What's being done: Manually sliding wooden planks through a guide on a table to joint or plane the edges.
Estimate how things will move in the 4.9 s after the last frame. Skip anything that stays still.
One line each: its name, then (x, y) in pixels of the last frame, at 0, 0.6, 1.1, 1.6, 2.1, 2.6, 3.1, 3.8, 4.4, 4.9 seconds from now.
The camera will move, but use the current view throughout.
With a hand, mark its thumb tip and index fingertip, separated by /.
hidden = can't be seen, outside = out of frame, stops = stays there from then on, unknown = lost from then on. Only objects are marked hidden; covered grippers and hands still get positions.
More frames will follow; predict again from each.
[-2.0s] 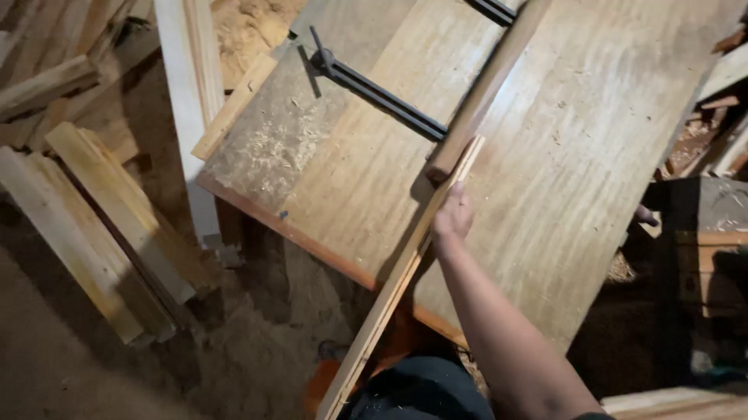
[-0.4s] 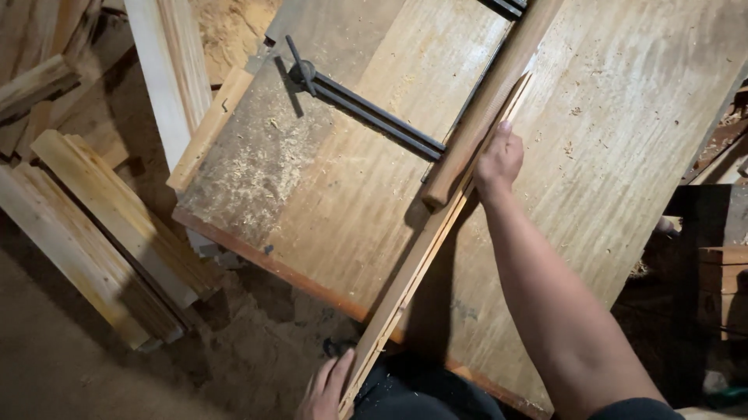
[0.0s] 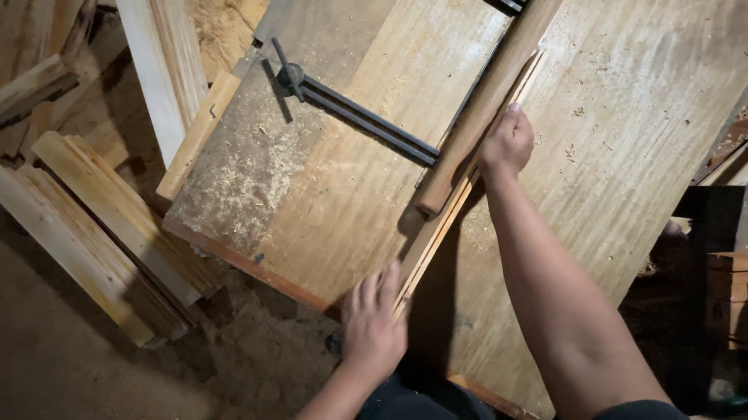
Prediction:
pale grooved wooden plank: (458, 196) (492, 126) (501, 94) (501, 83) (454, 167) (455, 171) (479, 121) (499, 79) (500, 66) (497, 63)
left hand: (399, 309)/(391, 261) (445, 216)/(451, 153) (452, 187)/(463, 126) (457, 165)/(471, 105) (465, 142)/(481, 80) (498, 111)/(481, 59) (432, 224)/(427, 168) (453, 165)/(462, 112) (471, 123)/(484, 67) (488, 81)/(492, 48)
right hand: (516, 103)/(497, 114) (516, 86)/(506, 87) (523, 78)/(524, 77) (419, 215)/(440, 195) (401, 204)/(440, 196) (428, 169)/(466, 158) (453, 118)/(486, 110) (498, 118)/(506, 114) (456, 177)/(470, 149) (477, 140)/(490, 111)

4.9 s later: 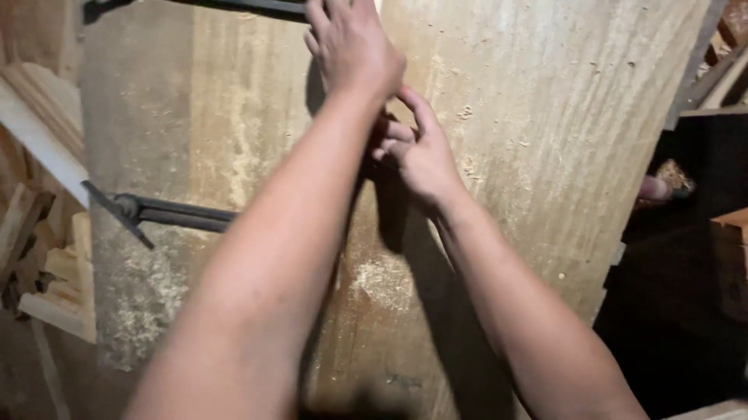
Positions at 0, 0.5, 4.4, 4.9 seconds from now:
left hand: (374, 45)/outside outside (350, 380)/(336, 364) unknown
right hand: (385, 148)/(395, 89) (542, 188)/(564, 170) unknown

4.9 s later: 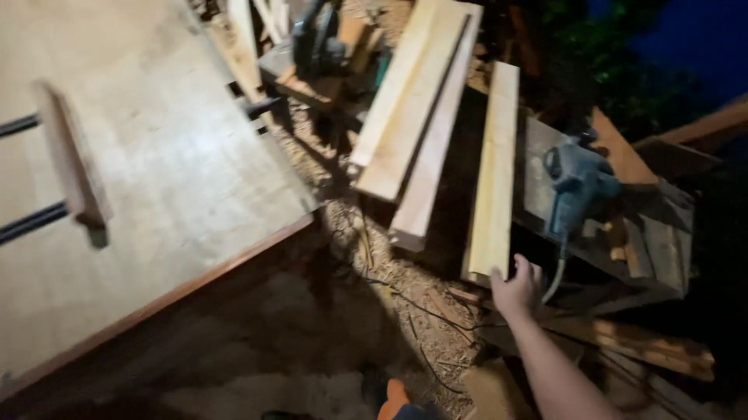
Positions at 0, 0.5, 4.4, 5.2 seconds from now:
yellowish grooved wooden plank: (496, 173) (518, 179) (139, 309) (80, 243)
right hand: (491, 268)/(516, 257) (486, 287)/(518, 279) (54, 239)/(85, 235) (50, 215)/(79, 214)

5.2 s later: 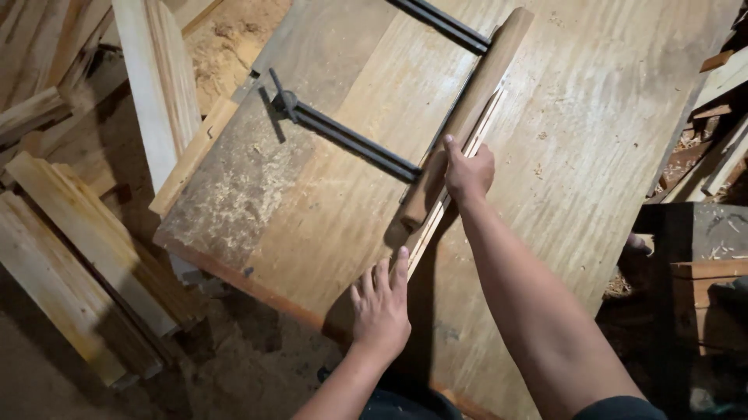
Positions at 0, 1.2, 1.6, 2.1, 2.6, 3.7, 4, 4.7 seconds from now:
yellowish grooved wooden plank: (442, 201) (496, 101) (513, 76) (497, 87) (481, 139) (491, 112) (496, 100) (514, 61)
left hand: (396, 302)/(399, 249) (453, 198)/(457, 143) (460, 182)/(465, 126) (471, 152)/(476, 100) (474, 128)/(483, 76) (434, 215)/(439, 168) (446, 193)/(449, 148) (467, 154)/(474, 95)
right hand: (448, 137)/(459, 148) (498, 52)/(509, 68) (528, 85)/(521, 90) (401, 222)/(420, 202) (392, 191)/(421, 173) (457, 136)/(467, 134) (465, 117)/(475, 116) (540, 233)/(576, 229)

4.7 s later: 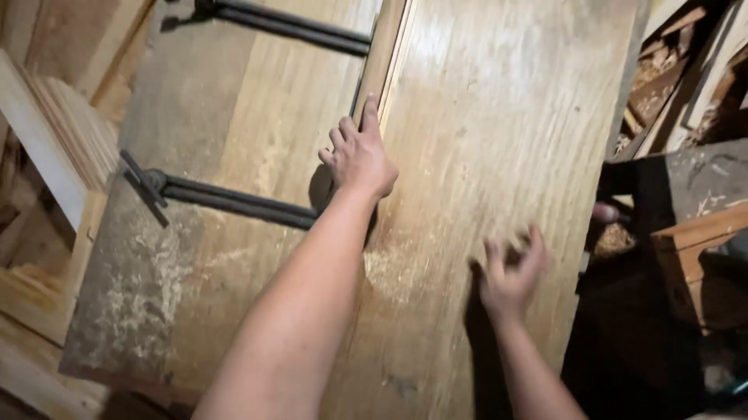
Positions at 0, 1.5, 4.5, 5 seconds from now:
yellowish grooved wooden plank: (400, 41) (328, 48) hidden hidden
left hand: (381, 168)/(366, 96) (262, 175)/(278, 194) unknown

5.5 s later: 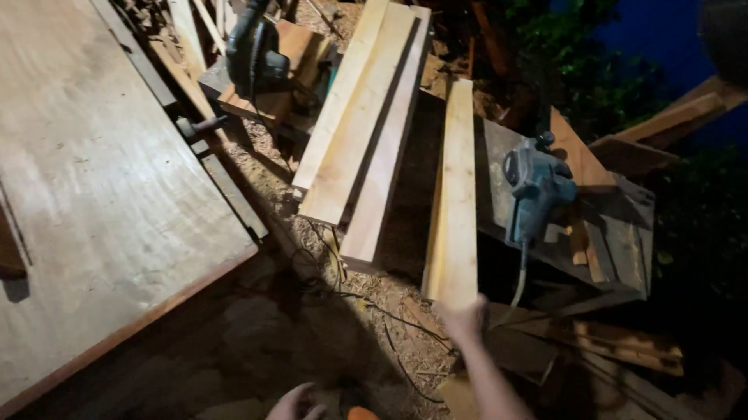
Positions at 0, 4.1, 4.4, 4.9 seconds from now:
light grooved wooden plank: (459, 198) (1, 372) outside outside
right hand: (436, 305)/(475, 297) outside outside outside

